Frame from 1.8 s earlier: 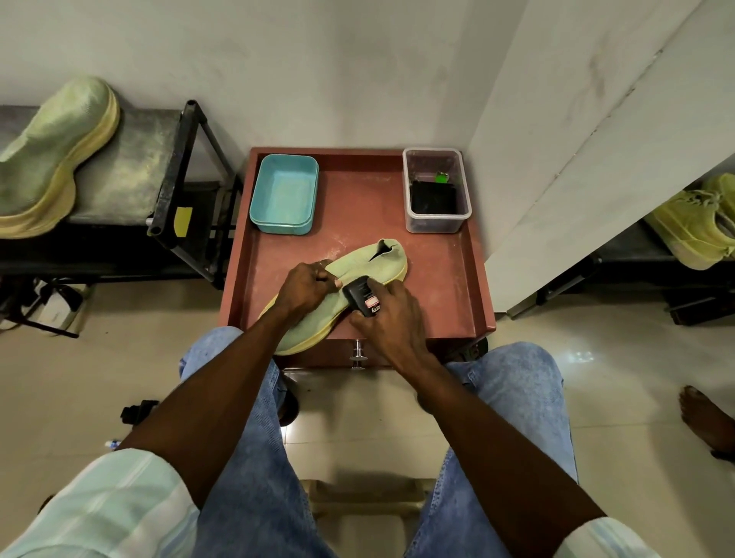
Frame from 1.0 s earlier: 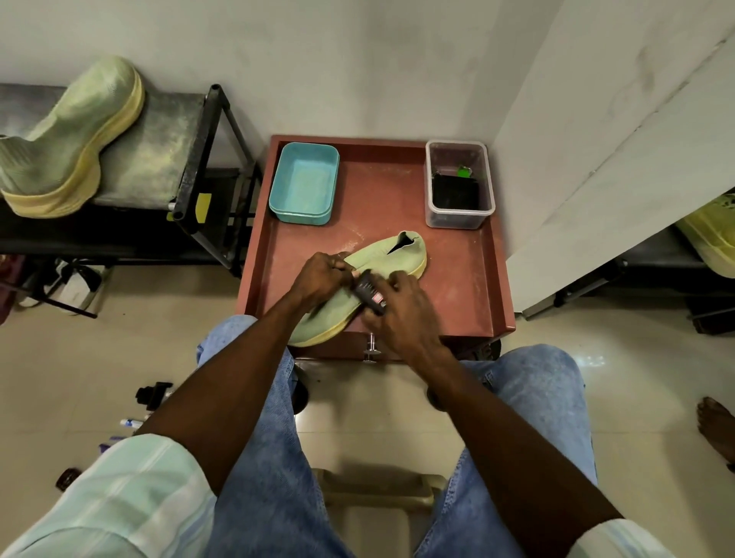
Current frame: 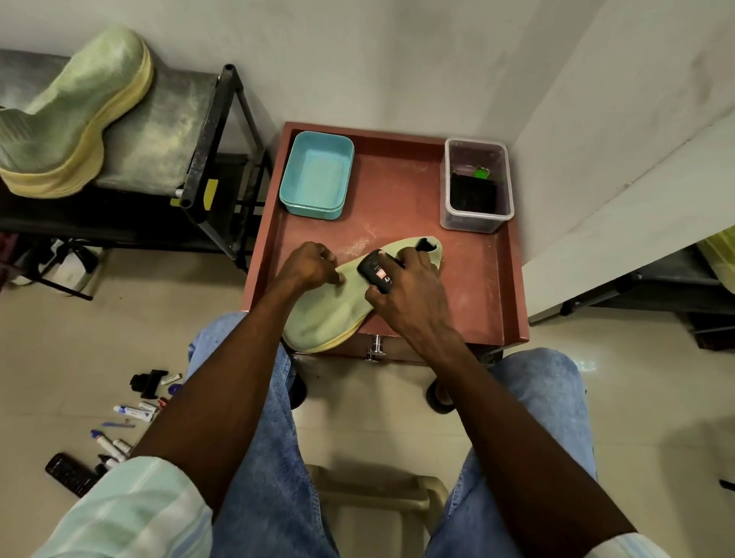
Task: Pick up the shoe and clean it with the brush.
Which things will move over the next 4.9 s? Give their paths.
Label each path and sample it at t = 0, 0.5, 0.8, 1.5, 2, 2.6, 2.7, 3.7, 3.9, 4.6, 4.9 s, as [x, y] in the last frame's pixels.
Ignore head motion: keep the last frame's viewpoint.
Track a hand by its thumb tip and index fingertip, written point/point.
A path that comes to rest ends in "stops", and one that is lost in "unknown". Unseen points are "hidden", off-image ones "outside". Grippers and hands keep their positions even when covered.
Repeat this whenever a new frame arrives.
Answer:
black shoe brush: [380, 274] [404, 295] [398, 257] [415, 246] [404, 251] [404, 246] [453, 238] [463, 256] [456, 257] [457, 251] [452, 251]
left hand: [343, 282]/[334, 270] [343, 280]/[341, 274] [355, 282]/[344, 276] [352, 277]/[349, 263] [347, 282]/[345, 268] [349, 280]/[347, 268] [352, 280]/[349, 267] [342, 278]/[343, 266] [341, 277]/[342, 264] [432, 260]/[414, 241] [413, 250]/[413, 252]
right hand: [375, 286]/[383, 262] [394, 307]/[410, 275] [383, 271]/[402, 242] [399, 258]/[420, 238] [382, 267]/[401, 241] [402, 257]/[422, 235] [436, 243]/[455, 227] [461, 247]/[463, 239] [457, 249]/[459, 235] [456, 250]/[457, 241] [454, 244]/[456, 232]

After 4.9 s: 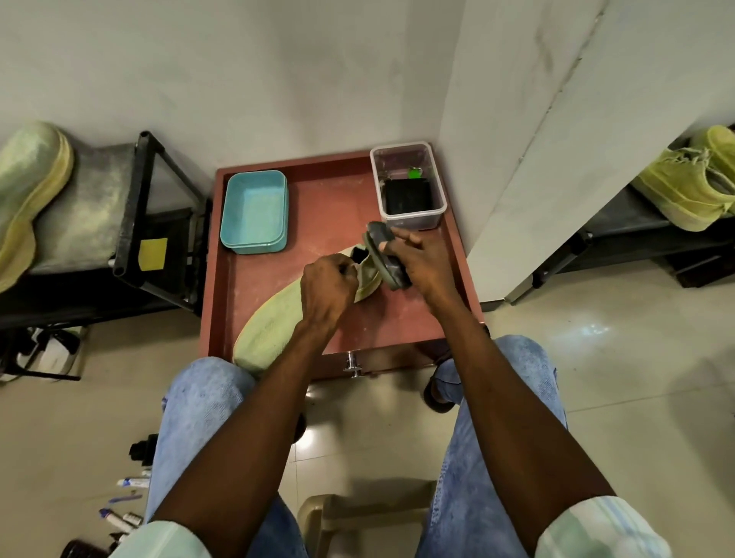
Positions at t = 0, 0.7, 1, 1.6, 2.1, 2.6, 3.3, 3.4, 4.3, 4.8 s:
black shoe brush: [387, 255] [399, 247] [401, 267] [383, 269] [379, 260] [379, 237] [311, 279] [291, 291] [303, 321] [405, 294]
left hand: [350, 263]/[353, 265] [355, 265]/[356, 276] [346, 281]/[352, 285] [348, 287]/[350, 296] [348, 290]/[346, 295] [324, 324]/[313, 317] [268, 344]/[236, 295] [269, 344]/[234, 294] [240, 342]/[225, 303] [286, 331]/[283, 328]
right hand: [385, 249]/[388, 237] [392, 240]/[395, 230] [390, 258]/[395, 246] [377, 265]/[385, 249] [367, 270]/[377, 249] [368, 247]/[382, 225] [302, 293]/[304, 280] [291, 291]/[296, 281] [307, 336]/[316, 301] [402, 289]/[400, 290]

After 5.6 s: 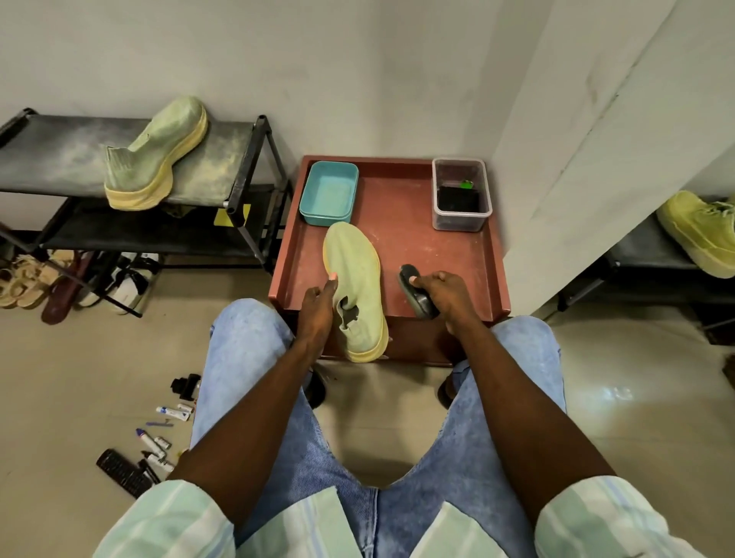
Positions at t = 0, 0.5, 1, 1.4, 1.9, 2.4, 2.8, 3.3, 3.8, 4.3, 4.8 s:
pale green slip-on shoe with yellow sole: [356, 290] [355, 284] [351, 285] [298, 197] [218, 140] [221, 148] [209, 150] [209, 149] [208, 155] stops
black shoe brush: [417, 291] [402, 299] [402, 289] [379, 276] [353, 274] [349, 271] [347, 277] [350, 276] [347, 274] [288, 246] [279, 243]
left hand: [335, 274]/[330, 289] [392, 343]/[344, 315] [368, 341]/[337, 319] [317, 276]/[278, 247] [226, 183]/[194, 159] [210, 182]/[177, 165] [219, 183]/[168, 177] [214, 182]/[156, 175] [135, 193]/[105, 197] [164, 194]/[106, 189] [137, 178]/[96, 190]
right hand: [411, 280]/[419, 289] [396, 288]/[406, 293] [401, 282]/[409, 284] [372, 276]/[380, 270] [347, 271]/[360, 256] [343, 274]/[356, 259] [341, 279]/[354, 265] [344, 278]/[359, 264] [341, 284]/[352, 267] [282, 258]/[292, 236] [273, 251]/[281, 229]

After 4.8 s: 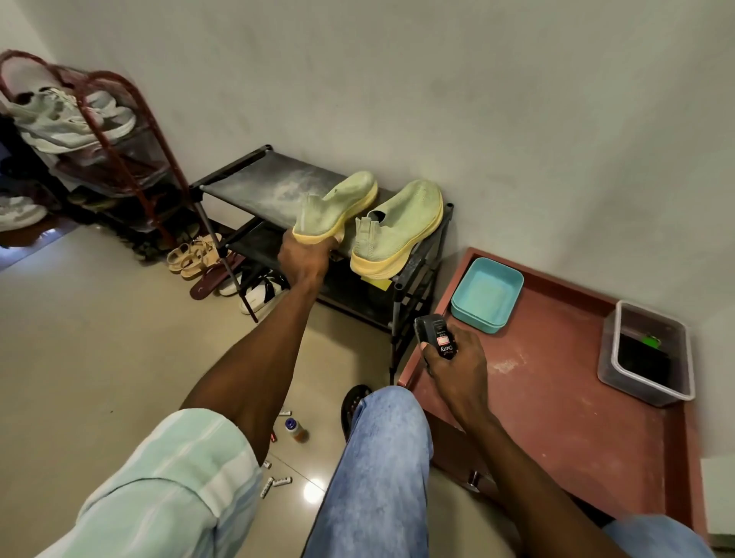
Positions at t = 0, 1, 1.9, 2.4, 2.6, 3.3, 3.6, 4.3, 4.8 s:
pale green slip-on shoe with yellow sole: [334, 208] [518, 370] [553, 408] [558, 401] [551, 405] [551, 404] [556, 402] [559, 410] [561, 403]
black shoe brush: [436, 338] [603, 436] [579, 414] [537, 413] [606, 419] [572, 410] [535, 400] [556, 393] [539, 391]
left hand: [339, 235]/[302, 232] [494, 401]/[470, 370] [519, 432]/[497, 394] [515, 431]/[498, 402] [518, 431]/[495, 395] [514, 428]/[496, 396] [513, 430]/[502, 403] [524, 436]/[506, 402] [523, 430]/[508, 406]
right hand: [428, 345]/[443, 324] [602, 432]/[625, 420] [568, 419]/[589, 406] [525, 424]/[543, 403] [587, 416]/[610, 415] [564, 416]/[585, 405] [526, 416]/[540, 393] [546, 398]/[561, 383] [539, 407]/[551, 382]

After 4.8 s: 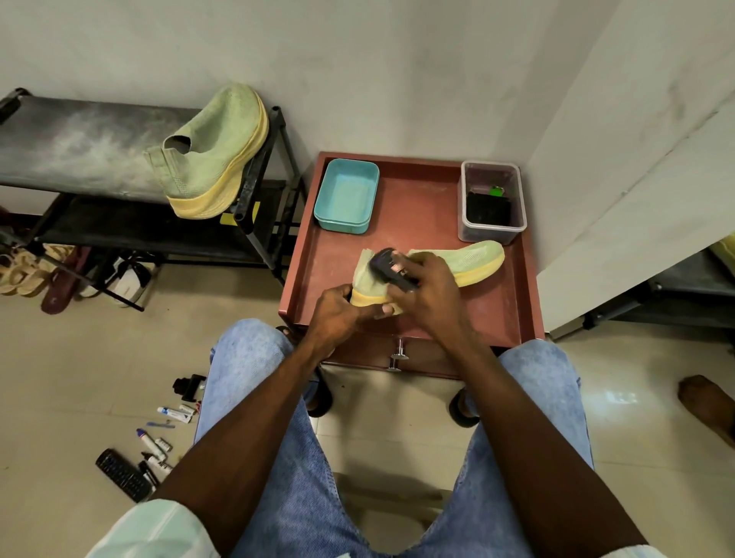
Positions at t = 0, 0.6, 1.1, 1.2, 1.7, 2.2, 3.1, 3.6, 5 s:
black shoe brush: [394, 270] [393, 267] [390, 262] [409, 264] [428, 255] [381, 280] [447, 260] [397, 293] [453, 270]
left hand: [390, 309]/[376, 294] [391, 312]/[377, 296] [389, 309]/[376, 294] [389, 308]/[374, 292] [388, 312]/[374, 295] [383, 309]/[373, 295] [385, 310]/[365, 284] [379, 310]/[359, 280] [377, 312]/[357, 282]
right hand: [395, 284]/[403, 258] [385, 283]/[393, 263] [384, 282]/[393, 259] [397, 277]/[409, 257] [399, 271]/[411, 251] [375, 297]/[382, 269] [420, 275]/[433, 255] [393, 310]/[405, 280] [438, 278]/[457, 259]

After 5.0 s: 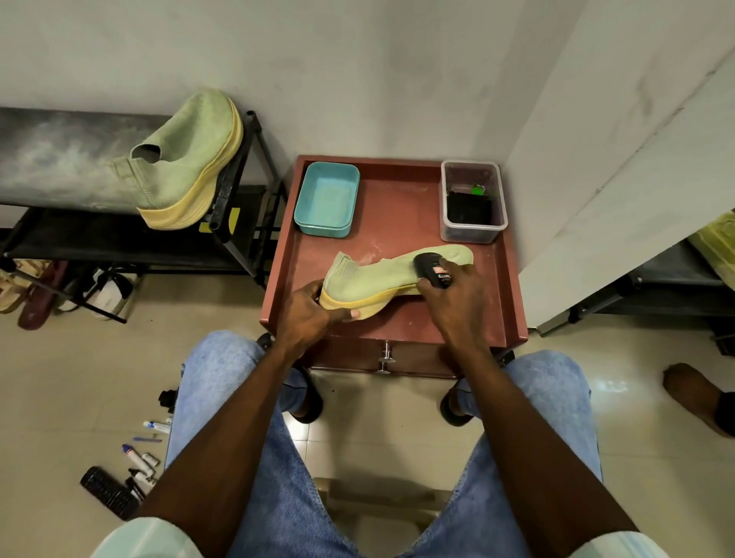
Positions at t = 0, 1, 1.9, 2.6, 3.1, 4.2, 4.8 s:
black shoe brush: [434, 272] [398, 289] [463, 277] [466, 271] [431, 289] [454, 270] [446, 284]
left hand: [359, 317]/[339, 287] [347, 299]/[343, 266] [371, 318]/[375, 280] [386, 320]/[392, 279] [388, 321]/[392, 280] [390, 326]/[394, 310] [383, 319]/[389, 314]
right hand: [420, 281]/[439, 260] [389, 305]/[405, 276] [448, 285]/[470, 267] [450, 280]/[473, 262] [434, 300]/[454, 276] [444, 277]/[461, 259] [428, 296]/[442, 280]

